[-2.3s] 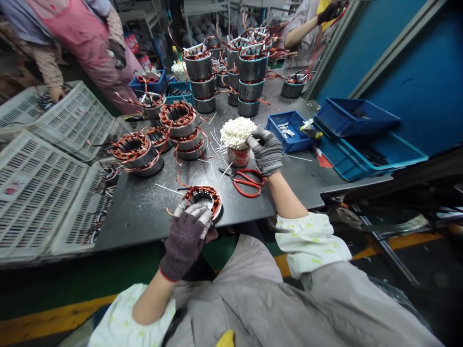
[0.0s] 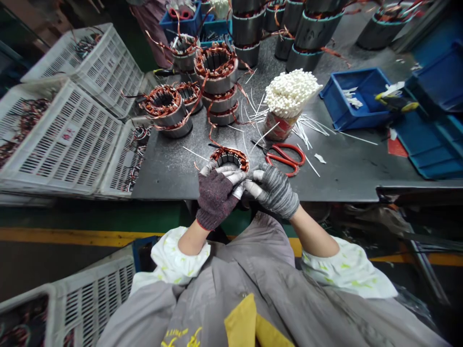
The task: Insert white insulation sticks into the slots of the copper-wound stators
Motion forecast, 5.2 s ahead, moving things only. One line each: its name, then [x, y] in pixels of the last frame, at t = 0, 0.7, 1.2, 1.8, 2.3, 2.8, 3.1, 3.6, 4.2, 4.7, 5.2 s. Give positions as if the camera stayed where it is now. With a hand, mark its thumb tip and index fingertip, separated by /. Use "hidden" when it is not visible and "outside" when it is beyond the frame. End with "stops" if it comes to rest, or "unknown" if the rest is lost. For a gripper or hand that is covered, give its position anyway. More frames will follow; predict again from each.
white insulation stick: [245, 177] [242, 173] [282, 154] [265, 152] [262, 144] [237, 131] [236, 127] [232, 123] stops
white insulation stick: hidden hidden hidden hidden hidden [309, 133] [255, 187] [249, 197] [240, 183] [236, 179] [244, 186]
left hand: [240, 187]/[244, 177] [231, 189]/[235, 178] [232, 199]/[241, 187] [228, 197]/[240, 187] [235, 193]/[240, 182] [233, 189]/[237, 174] [232, 190]/[237, 174] [233, 189]/[236, 176] [232, 181]/[225, 161] [235, 178]/[225, 158] [235, 177]/[230, 164]
right hand: [243, 182]/[242, 183] [250, 175]/[243, 179] [252, 172]/[241, 170] [243, 180]/[241, 180] [284, 133]/[285, 132] [304, 139]/[307, 133] [278, 221]/[266, 220] [264, 220]/[256, 222] [247, 198]/[237, 197] [247, 200]/[236, 198] [248, 186]/[244, 185]

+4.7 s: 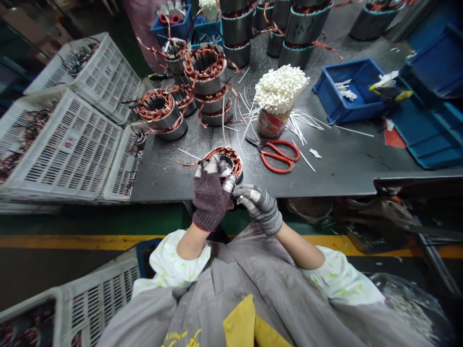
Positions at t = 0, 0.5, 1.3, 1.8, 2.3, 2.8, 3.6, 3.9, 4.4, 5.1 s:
copper-wound stator: [222, 169] [222, 168] [218, 168] [219, 169] [218, 168] [218, 169] [230, 178] [227, 173] [227, 175] [230, 172]
red-handled scissors: [275, 154] [275, 154] [275, 154] [275, 154] [275, 154] [275, 154] [275, 154] [271, 154] [298, 154] [269, 179]
white insulation stick: [224, 121] [224, 122] [222, 124] [224, 124] [223, 123] [223, 124] [266, 163] [272, 165] [267, 152] hidden
white insulation stick: [230, 177] [238, 184] [236, 181] [240, 179] [236, 173] [235, 179] [240, 174] [232, 166] [227, 167] [222, 168]
left hand: [230, 177]/[218, 157] [229, 176]/[224, 163] [232, 185]/[238, 170] [233, 187]/[238, 177] [233, 183]/[235, 174] [231, 184]/[234, 173] [238, 191]/[238, 187] [229, 186]/[230, 182] [227, 186]/[227, 183] [226, 185]/[226, 183]
right hand: [242, 198]/[231, 196] [242, 185]/[238, 183] [236, 182]/[240, 183] [236, 182]/[237, 182] [234, 177]/[239, 183] [236, 186]/[241, 192] [269, 140]/[269, 145] [270, 162]/[278, 152] [285, 159]/[286, 150] [257, 190]/[263, 168]

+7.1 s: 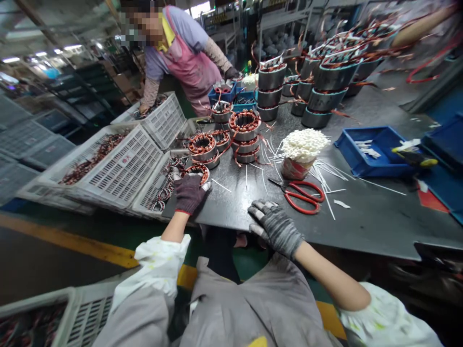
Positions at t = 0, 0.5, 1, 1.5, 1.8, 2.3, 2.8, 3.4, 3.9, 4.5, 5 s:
copper-wound stator: [245, 125] [244, 122] [251, 187] [255, 200] [253, 199] [256, 199] [253, 201] [253, 198] stops
white insulation stick: hidden hidden hidden hidden hidden hidden hidden [279, 192] [269, 223] [258, 207] [266, 211]
left hand: [209, 185]/[203, 181] [258, 131]/[249, 120] [256, 201]/[257, 188] [239, 224]/[253, 220] [232, 182]/[242, 180] [252, 214]/[258, 203] [250, 216]/[260, 208] [253, 217]/[259, 207] [255, 219]/[261, 206] [256, 210]/[255, 193] [261, 214]/[264, 207]
right hand: [252, 224]/[249, 211] [264, 213]/[263, 203] [267, 226]/[252, 216] [298, 194]/[289, 187] [255, 214]/[253, 207] [252, 217]/[250, 212] [322, 141]/[323, 136] [293, 231]/[285, 229] [282, 248]/[272, 253] [275, 221]/[267, 221] [267, 214]/[266, 214]

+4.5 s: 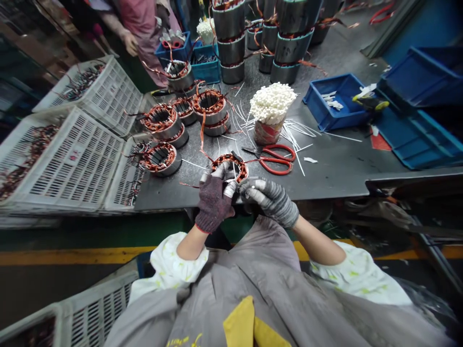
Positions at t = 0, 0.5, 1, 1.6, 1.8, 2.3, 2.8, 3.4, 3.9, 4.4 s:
copper-wound stator: [229, 173] [230, 172] [229, 173] [229, 175] [228, 173] [241, 182] [231, 183] [228, 184] [224, 174] [226, 174]
white insulation stick: [231, 180] [241, 183] [241, 181] [241, 187] [241, 183] [242, 174] [242, 166] hidden hidden [227, 151]
white insulation stick: hidden hidden hidden hidden hidden hidden hidden hidden [303, 122] [239, 193]
left hand: [231, 184]/[228, 167] [236, 187]/[238, 179] [237, 188]/[237, 180] [232, 190]/[232, 179] [230, 189]/[230, 184] [236, 200]/[239, 191] [238, 202]/[240, 196] [232, 203]/[241, 195] [230, 188]/[234, 181] [231, 190]/[232, 183]
right hand: [249, 190]/[242, 192] [242, 185]/[241, 186] [243, 186]/[246, 193] [244, 183]/[243, 186] [242, 189]/[240, 193] [257, 182]/[252, 171] [242, 179]/[241, 180] [282, 112]/[286, 110] [314, 109]/[306, 111] [255, 210]/[246, 215]

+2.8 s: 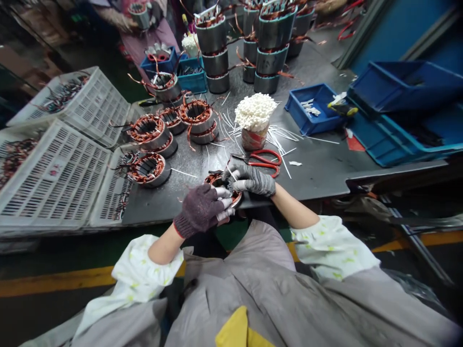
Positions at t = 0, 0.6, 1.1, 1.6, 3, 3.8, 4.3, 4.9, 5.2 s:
copper-wound stator: [222, 191] [219, 192] [215, 183] [216, 182] [215, 184] [214, 184] [222, 188] [219, 187] [215, 187]
white insulation stick: [231, 173] hidden hidden [216, 160] [214, 162] [214, 161] [223, 168] [216, 157] [213, 152]
white insulation stick: hidden hidden [284, 131] [230, 201] [229, 193] [224, 190] [261, 167] [258, 170] [243, 165]
left hand: [230, 210]/[231, 203] [224, 211]/[232, 202] [221, 197]/[224, 189] [222, 198]/[223, 191] [225, 199]/[228, 191] [221, 199]/[221, 192] [217, 209]/[222, 196] [220, 210]/[226, 201] [222, 206]/[225, 197]
right hand: [232, 187]/[232, 188] [265, 122]/[269, 120] [291, 120]/[285, 121] [246, 217]/[238, 222] [229, 196]/[226, 195] [235, 189]/[230, 193] [232, 198]/[223, 184] [229, 186]/[224, 186] [253, 148]/[252, 149]

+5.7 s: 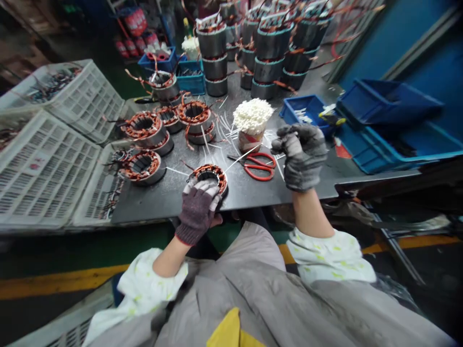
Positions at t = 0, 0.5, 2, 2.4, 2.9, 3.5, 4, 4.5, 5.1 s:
copper-wound stator: [208, 185] [210, 183] [209, 184] [208, 186] [208, 185] [208, 185] [208, 186] [221, 191] [217, 186]
white insulation stick: [205, 144] [206, 144] [203, 144] [203, 146] [205, 146] [205, 145] [206, 146] [232, 160] hidden
white insulation stick: [242, 156] [243, 158] [241, 155] [241, 157] [239, 157] [239, 158] [241, 158] [268, 177] [253, 180]
white insulation stick: [281, 141] [228, 207] [216, 196] [216, 187] [225, 195] [223, 189] [224, 194] [221, 186] [219, 178]
left hand: [216, 201]/[220, 191] [215, 204]/[218, 190] [215, 199]/[213, 182] [214, 199]/[211, 181] [218, 197]/[220, 189] [219, 200]/[220, 191] [217, 199]/[216, 192] [222, 212]/[224, 206] [215, 199]/[215, 196]
right hand: [287, 137]/[285, 132] [247, 229]/[240, 235] [227, 218]/[221, 223] [225, 205]/[220, 206] [227, 197]/[229, 198] [220, 197]/[224, 200] [224, 192]/[222, 197] [226, 197]/[223, 197] [252, 175]/[255, 164]

